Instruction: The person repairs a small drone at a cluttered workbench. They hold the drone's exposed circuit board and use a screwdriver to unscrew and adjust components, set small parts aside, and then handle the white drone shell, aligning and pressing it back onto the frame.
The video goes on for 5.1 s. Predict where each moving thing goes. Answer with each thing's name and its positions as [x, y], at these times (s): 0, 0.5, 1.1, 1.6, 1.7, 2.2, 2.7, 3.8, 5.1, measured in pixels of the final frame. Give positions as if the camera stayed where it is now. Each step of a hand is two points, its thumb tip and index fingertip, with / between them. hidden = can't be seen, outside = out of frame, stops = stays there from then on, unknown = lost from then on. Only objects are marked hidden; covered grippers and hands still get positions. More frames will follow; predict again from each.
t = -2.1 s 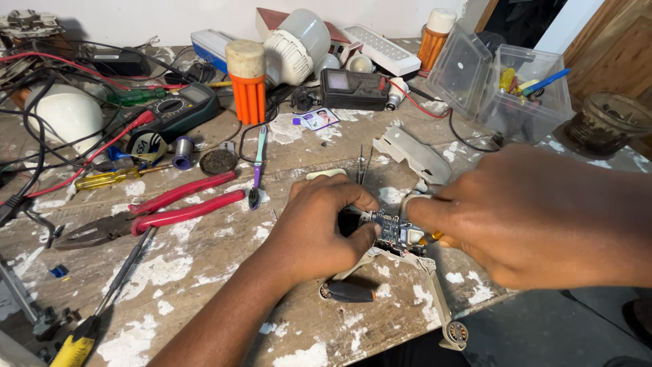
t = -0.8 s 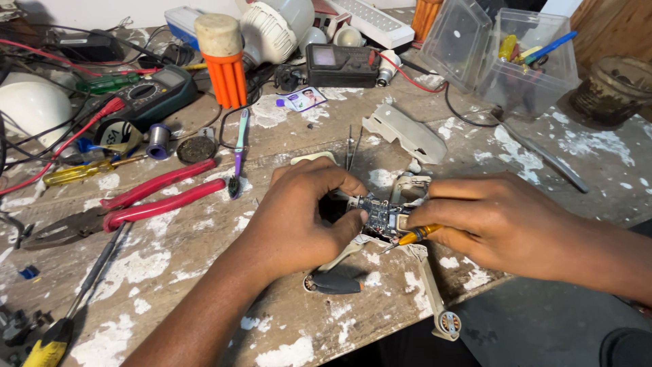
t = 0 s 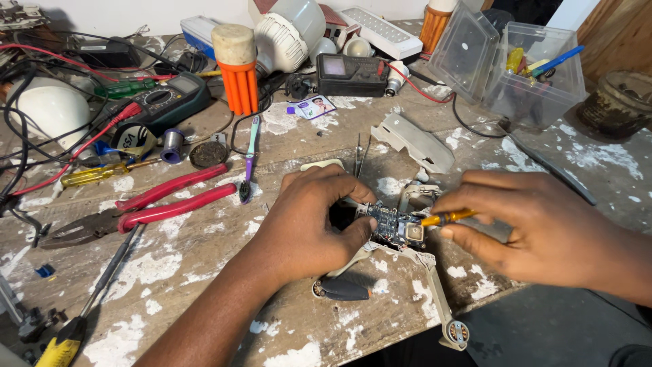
orange precision screwdriver: [446, 217] [465, 198] [457, 202] [447, 208] [448, 208] [452, 214] [454, 220] [454, 207] [451, 201]
small drone with exposed circuit board: [393, 227] [404, 219] [411, 197] [401, 209] [401, 209] [401, 208] stops
left hand: [369, 231]/[368, 208] [381, 224]/[380, 200] [388, 206]/[387, 175] [388, 205]/[385, 174] [386, 204]/[384, 173] [392, 201]/[390, 173] [390, 198]/[390, 173] [386, 207]/[384, 175] [386, 205]/[383, 175]
right hand: [452, 241]/[439, 216] [450, 220]/[441, 200] [451, 228]/[444, 210] [443, 227]/[439, 216] [441, 225]/[436, 210] [440, 228]/[435, 209] [440, 228]/[436, 212] [433, 229]/[431, 213] [435, 222]/[423, 195]

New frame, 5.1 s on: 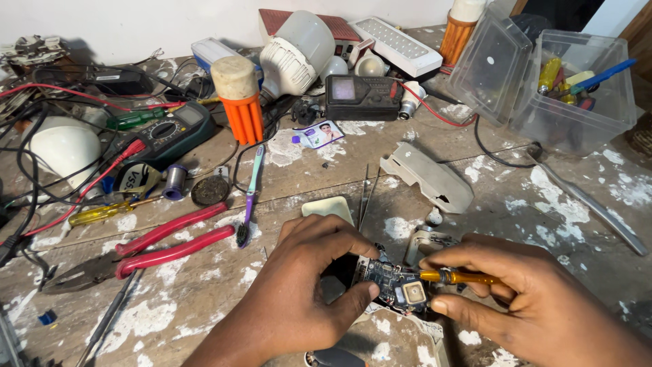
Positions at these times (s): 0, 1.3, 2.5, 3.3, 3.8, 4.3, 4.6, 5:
orange precision screwdriver: [455, 277] [454, 305] [431, 285] [436, 290] [451, 253] [458, 219] [460, 221] [464, 225]
small drone with exposed circuit board: [391, 284] [394, 280] [386, 274] [389, 273] [398, 274] [412, 276] [408, 276] [406, 277]
left hand: [372, 297]/[371, 259] [382, 263]/[378, 241] [376, 273]/[369, 251] [381, 272]/[373, 247] [384, 278]/[381, 253] [418, 289]/[409, 258] [422, 289]/[417, 269] [421, 290]/[418, 274]
right hand: [435, 304]/[425, 264] [462, 310]/[434, 274] [441, 291]/[412, 266] [447, 288]/[414, 268] [453, 258]/[423, 229] [457, 235]/[453, 212] stops

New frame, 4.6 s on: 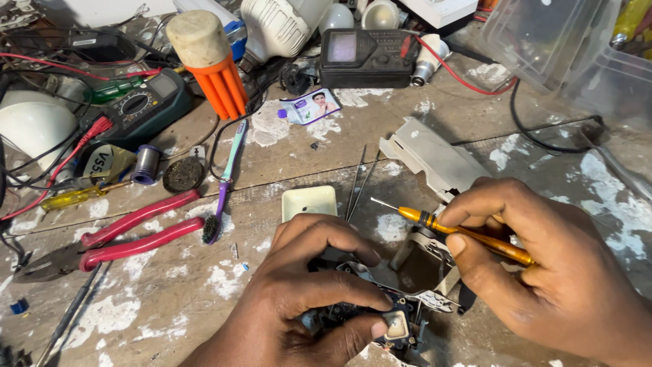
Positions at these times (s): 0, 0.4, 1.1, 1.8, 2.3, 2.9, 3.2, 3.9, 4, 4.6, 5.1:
orange precision screwdriver: [461, 233] [463, 242] [493, 251] [479, 258] [477, 264] [478, 268] [477, 271] [482, 270] [482, 267] [474, 264] [498, 263]
small drone with exposed circuit board: [369, 316] [367, 317] [377, 341] [364, 330] [355, 333] [351, 338] [350, 341] [347, 342] [347, 343] [346, 335] [349, 330]
left hand: [385, 336]/[381, 309] [384, 336]/[382, 314] [389, 353]/[393, 326] [380, 352]/[382, 310] [353, 340]/[362, 316] [347, 345]/[358, 323] [346, 352]/[357, 330] [345, 350]/[355, 331] [344, 350]/[354, 330] [335, 344]/[361, 325] [342, 338]/[364, 321]
right hand: [454, 248]/[453, 220] [455, 251]/[447, 227] [472, 274]/[465, 249] [478, 274]/[463, 253] [481, 275]/[465, 252] [483, 278]/[467, 254] [483, 283]/[466, 258] [484, 277]/[476, 254] [482, 276]/[473, 253] [474, 272]/[464, 252] [504, 257]/[496, 249]

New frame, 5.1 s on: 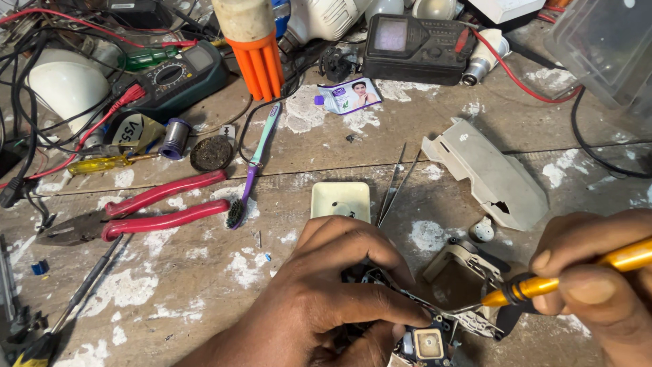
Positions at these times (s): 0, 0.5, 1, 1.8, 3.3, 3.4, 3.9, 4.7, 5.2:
orange precision screwdriver: [560, 280] [551, 284] [542, 281] [533, 275] [532, 277] [532, 278] [561, 268] [532, 273] [544, 276]
left hand: [389, 339]/[417, 325] [399, 329]/[426, 316] [405, 336]/[416, 315] outside/[408, 325] outside/[411, 333] outside/[409, 336] outside/[430, 338] outside/[435, 337] outside/[428, 337]
right hand: [572, 275]/[556, 265] [543, 286]/[532, 264] [537, 293]/[519, 271] [531, 286]/[515, 262] [529, 286]/[522, 256] [530, 287]/[521, 258] [564, 270]/[552, 259] [532, 277]/[522, 259] [540, 282]/[526, 261]

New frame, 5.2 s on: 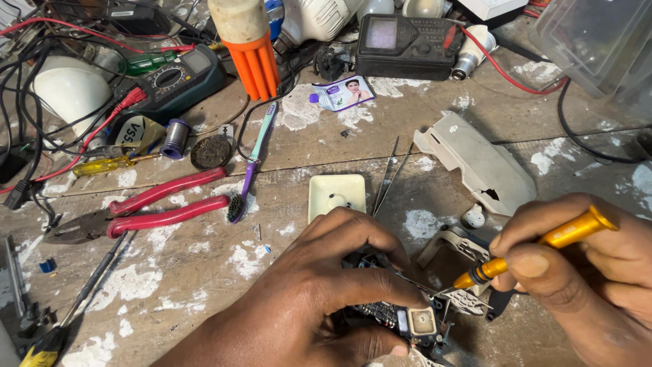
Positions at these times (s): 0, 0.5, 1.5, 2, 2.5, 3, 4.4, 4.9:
orange precision screwdriver: [525, 253] [535, 246] [542, 221] [313, 157] [262, 148] [266, 152] [268, 164] [268, 167]
left hand: [392, 358]/[414, 310] [397, 361]/[414, 310] [362, 286]/[361, 226] [290, 216]/[295, 198] [261, 177]/[254, 179] [261, 188]/[256, 176] [266, 195]/[262, 178] [266, 199]/[259, 181]
right hand: [520, 258]/[509, 241] [533, 244]/[519, 239] [551, 217]/[520, 211] [287, 175]/[298, 191] [362, 184]/[347, 169] [385, 219]/[350, 211] [379, 214]/[351, 213] [390, 210]/[361, 201]

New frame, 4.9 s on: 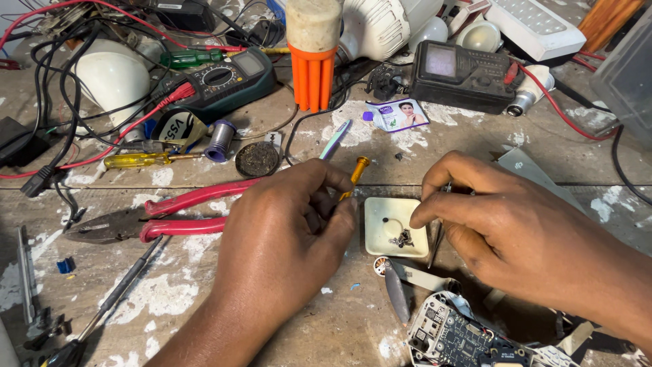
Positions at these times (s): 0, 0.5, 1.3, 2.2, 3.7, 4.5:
orange precision screwdriver: [352, 181] [357, 183] [356, 185] [337, 198] [339, 197] [342, 196]
right hand: [461, 239]/[426, 226] [453, 243]/[409, 235] [463, 227]/[424, 202] [455, 217]/[414, 208] [418, 234]/[420, 214] [444, 199]/[443, 192]

